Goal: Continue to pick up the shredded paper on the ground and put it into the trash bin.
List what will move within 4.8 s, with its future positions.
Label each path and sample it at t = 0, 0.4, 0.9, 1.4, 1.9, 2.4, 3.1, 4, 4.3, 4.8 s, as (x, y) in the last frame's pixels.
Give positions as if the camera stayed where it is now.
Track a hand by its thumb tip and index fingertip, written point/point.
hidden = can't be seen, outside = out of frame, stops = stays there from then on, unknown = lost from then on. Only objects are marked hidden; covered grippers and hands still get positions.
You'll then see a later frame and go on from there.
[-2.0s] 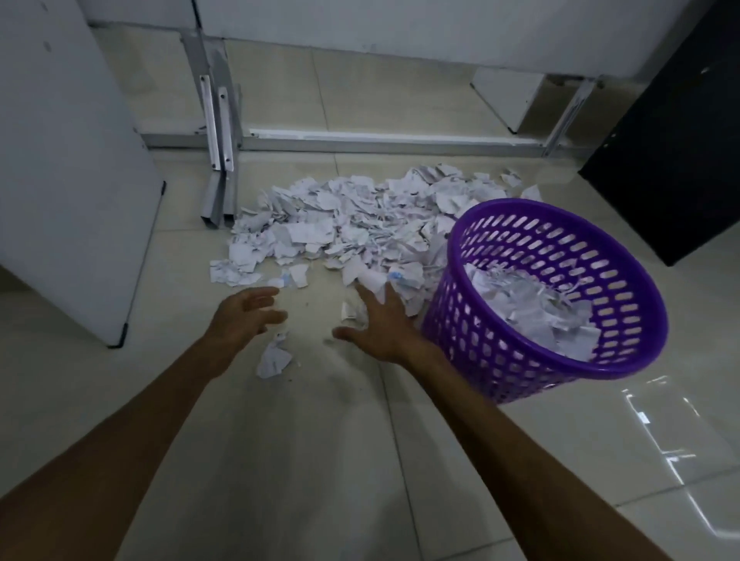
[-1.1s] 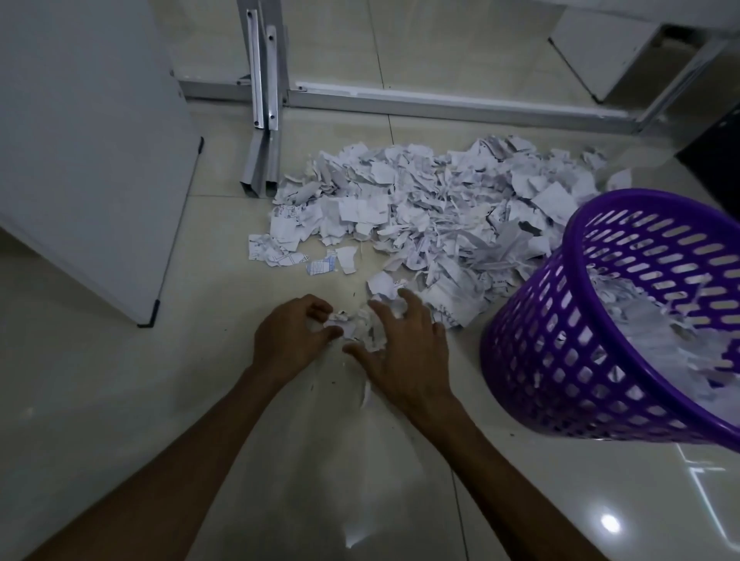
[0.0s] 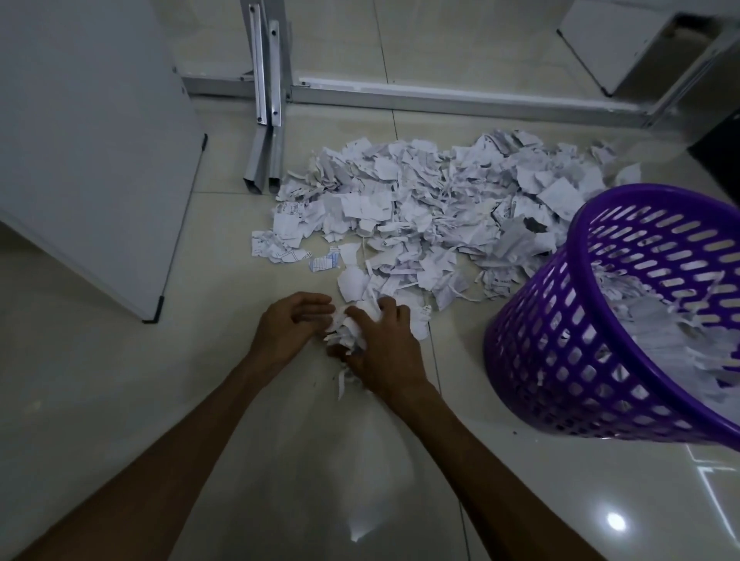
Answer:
bunch of white paper scraps: (356, 322) (357, 310) (502, 162) outside (663, 304) (643, 301) (676, 331) hidden hidden hidden
small bunch of white paper scraps: hidden hidden hidden hidden hidden hidden (371, 300) (371, 300) (355, 303) (348, 314)
left hand: (327, 326)/(332, 305) (331, 314)/(335, 291) (487, 110)/(487, 106) outside (649, 224)/(723, 220) (599, 225)/(588, 189) (530, 202)/(514, 181) (345, 294)/(340, 271) (334, 315)/(338, 279) (330, 307)/(336, 285)
right hand: (339, 348)/(351, 307) (351, 315)/(355, 329) (490, 163)/(477, 167) outside (683, 327)/(710, 227) (600, 315)/(578, 283) (668, 232)/(626, 239) (380, 300)/(416, 266) (326, 358)/(361, 269) (326, 350)/(335, 292)

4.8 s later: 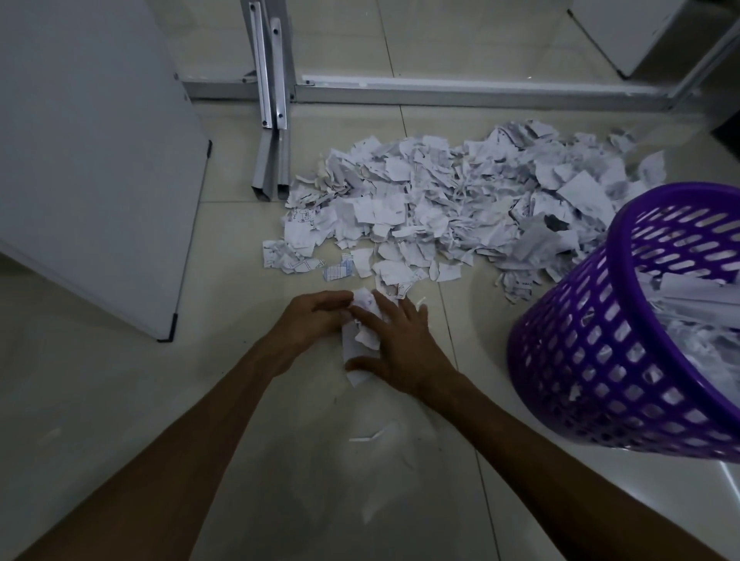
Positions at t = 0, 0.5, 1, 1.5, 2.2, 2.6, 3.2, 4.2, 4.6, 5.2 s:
small bunch of white paper scraps: (364, 324) (375, 328) (504, 166) (687, 271) hidden hidden hidden hidden hidden hidden
bunch of white paper scraps: hidden hidden hidden hidden hidden (374, 248) (374, 248) (369, 303) (368, 308) (376, 299)
left hand: (348, 319)/(352, 295) (330, 285)/(349, 294) (397, 176)/(438, 198) (671, 284)/(634, 244) (431, 230)/(436, 237) (343, 296)/(348, 301) (308, 241)/(310, 238) (325, 274)/(324, 260) (342, 273)/(362, 281) (340, 262)/(359, 277)
right hand: (345, 364)/(352, 303) (372, 330)/(381, 343) (496, 173)/(505, 174) (695, 291)/(695, 262) (532, 225)/(522, 181) (396, 458)/(404, 329) (377, 271)/(393, 230) (390, 321)/(415, 264) (351, 346)/(381, 265) (388, 308)/(384, 296)

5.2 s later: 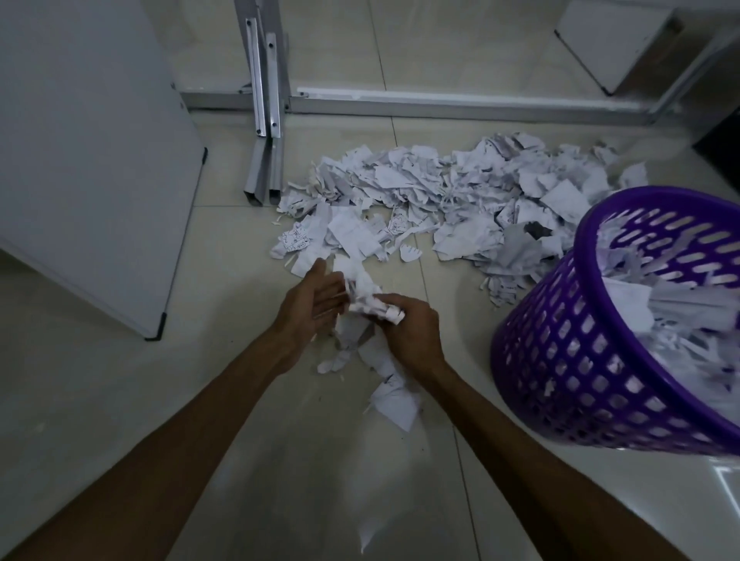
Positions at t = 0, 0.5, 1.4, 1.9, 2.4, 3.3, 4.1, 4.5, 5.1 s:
bunch of white paper scraps: (363, 301) (438, 240) (678, 311) (646, 313) (640, 325) hidden hidden hidden hidden
small bunch of white paper scraps: hidden (369, 352) (369, 352) (369, 352) (369, 352) (369, 352) (356, 334) (345, 329) (364, 331)
left hand: (326, 262)/(346, 278) (377, 185)/(385, 186) (633, 269)/(598, 222) (631, 264)/(599, 230) (627, 264)/(599, 236) (315, 292)/(324, 294) (341, 345)/(341, 302) (332, 341)/(320, 301) (321, 330)/(318, 305)
right hand: (373, 309)/(370, 297) (439, 215)/(427, 219) outside/(723, 294) (607, 328)/(590, 278) (603, 355)/(576, 323) (411, 363)/(423, 306) (324, 393)/(347, 291) (326, 349)/(341, 311) (365, 320)/(360, 327)

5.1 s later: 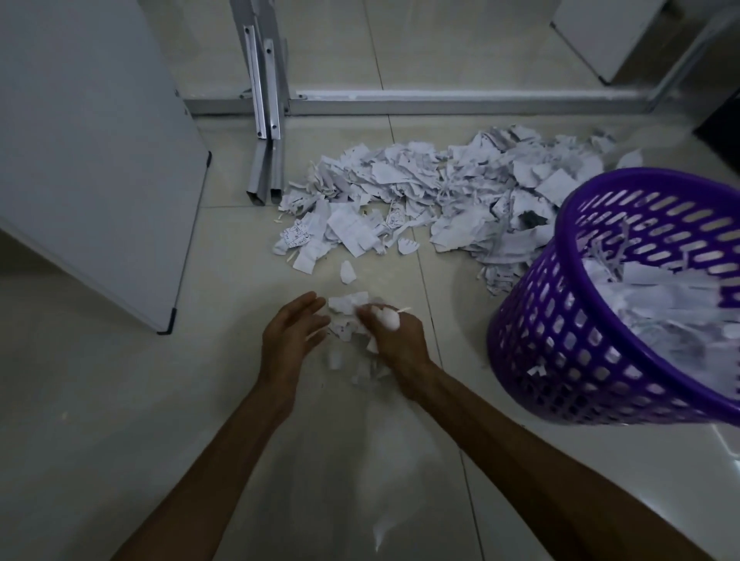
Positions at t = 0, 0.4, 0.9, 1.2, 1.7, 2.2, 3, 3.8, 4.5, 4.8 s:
small bunch of white paper scraps: (363, 320) (498, 218) (654, 311) (654, 311) (654, 311) hidden hidden hidden hidden hidden
bunch of white paper scraps: hidden hidden hidden hidden (334, 233) (334, 233) (340, 220) (375, 318) (354, 329) (347, 335)
left hand: (321, 319)/(318, 296) (397, 244)/(400, 238) (609, 282)/(565, 250) (589, 275)/(550, 254) (336, 316)/(331, 303) (331, 344)/(328, 305) (339, 231)/(317, 194) (370, 325)/(372, 308) (339, 338)/(334, 302) (328, 356)/(330, 315)
right hand: (363, 309)/(359, 316) (467, 166)/(451, 181) (638, 232)/(656, 221) (663, 194)/(659, 182) (370, 355)/(386, 297) (346, 350)/(398, 287) (356, 258)/(372, 220) (374, 341)/(385, 269) (368, 346)/(380, 261) (348, 371)/(357, 280)

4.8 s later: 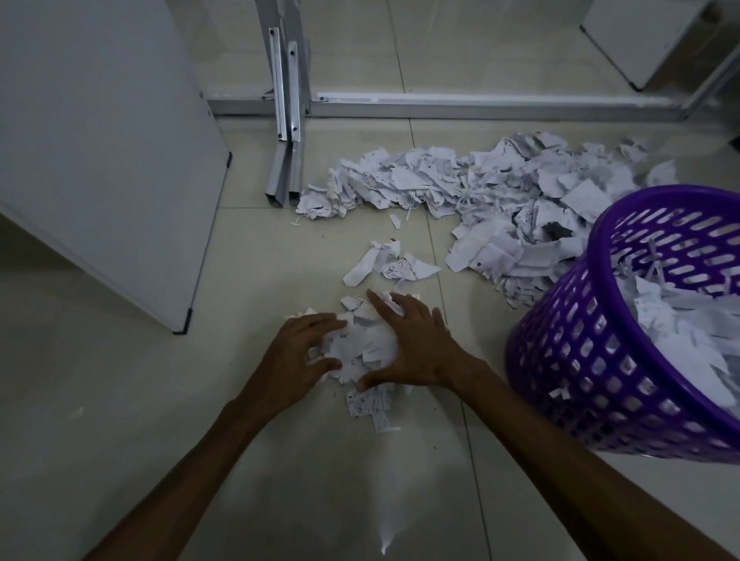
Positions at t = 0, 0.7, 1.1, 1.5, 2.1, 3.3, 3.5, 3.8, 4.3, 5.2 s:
bunch of white paper scraps: (362, 345) (364, 342) (389, 326) (527, 141) outside (659, 324) (634, 320) (686, 351) hidden hidden
small bunch of white paper scraps: hidden hidden hidden (375, 375) (375, 375) (375, 375) (375, 375) (375, 375) (375, 375) (374, 320)
left hand: (341, 365)/(344, 323) (352, 344)/(350, 303) (372, 318)/(371, 274) (492, 122)/(483, 47) (709, 264)/outside (670, 251)/(624, 190) (664, 248)/(628, 197) (669, 238)/(623, 188) (426, 257)/(416, 239) (353, 334)/(325, 289)
right hand: (361, 382)/(373, 288) (355, 354)/(360, 336) (376, 321)/(389, 322) (503, 136)/(523, 142) outside (605, 378)/(600, 305) (591, 368)/(587, 307) (662, 323)/(633, 294) (524, 246)/(503, 222) (355, 337)/(409, 288)

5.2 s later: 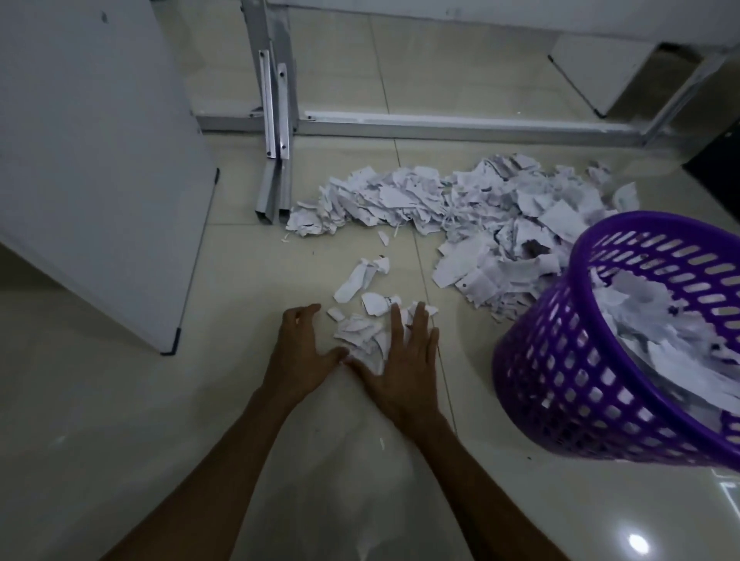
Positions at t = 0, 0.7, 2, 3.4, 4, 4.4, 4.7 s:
small bunch of white paper scraps: (365, 335) (372, 339) (381, 356) (676, 340) hidden hidden hidden
few tiny white paper bits: hidden hidden hidden (367, 392) (367, 392) (372, 380) (377, 380)
left hand: (346, 350)/(317, 306) (349, 333)/(332, 293) (336, 337)/(334, 322) (374, 295)/(376, 288) (370, 321)/(367, 303) (374, 362)/(379, 351) (360, 374)/(371, 364)
right hand: (349, 353)/(400, 304) (391, 307)/(388, 288) (370, 346)/(363, 350) (476, 282)/(482, 249) (374, 335)/(389, 312) (363, 440)/(369, 359) (363, 404)/(382, 357)

